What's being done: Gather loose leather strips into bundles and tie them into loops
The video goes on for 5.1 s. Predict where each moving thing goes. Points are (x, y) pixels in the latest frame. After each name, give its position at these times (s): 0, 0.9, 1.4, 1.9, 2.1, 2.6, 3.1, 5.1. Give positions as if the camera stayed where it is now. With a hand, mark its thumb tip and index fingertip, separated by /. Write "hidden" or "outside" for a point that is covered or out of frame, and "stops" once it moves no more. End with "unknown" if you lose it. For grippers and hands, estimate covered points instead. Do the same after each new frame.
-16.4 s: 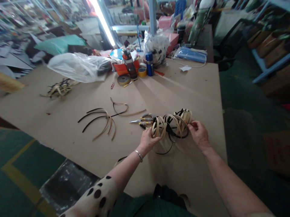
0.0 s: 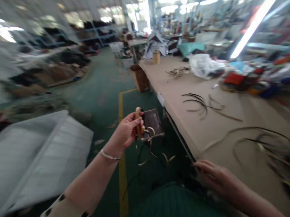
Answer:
looped bundle of tan and black leather strips: (143, 128) (202, 131) (204, 118) (213, 114) (219, 108) (208, 117) (208, 117) (214, 134)
left hand: (143, 120)/(143, 115) (226, 125)/(221, 124) (232, 112)/(227, 110) (245, 107)/(243, 106) (242, 96)/(241, 92) (182, 136)/(183, 137) (179, 134)/(174, 129) (142, 148)/(139, 149)
right hand: (203, 176)/(192, 168) (265, 183)/(257, 178) (238, 168)/(230, 165) (244, 173)/(237, 170) (253, 185)/(244, 182) (248, 178)/(241, 176) (209, 156)/(206, 155) (227, 136)/(224, 129)

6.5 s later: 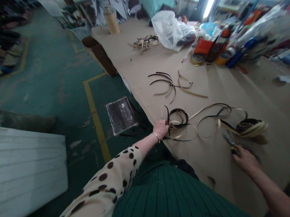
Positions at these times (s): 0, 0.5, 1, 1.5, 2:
yellow and black pliers: (237, 149) (235, 152) (219, 155) (182, 138) (177, 133)
left hand: (170, 126)/(167, 126) (170, 123)/(168, 122) (172, 123)/(169, 124) (168, 121)/(166, 122) (167, 117)/(164, 118)
right hand: (234, 153)/(234, 147) (235, 157)/(239, 151) (215, 160)/(213, 146) (176, 140)/(176, 132) (178, 138)/(178, 130)

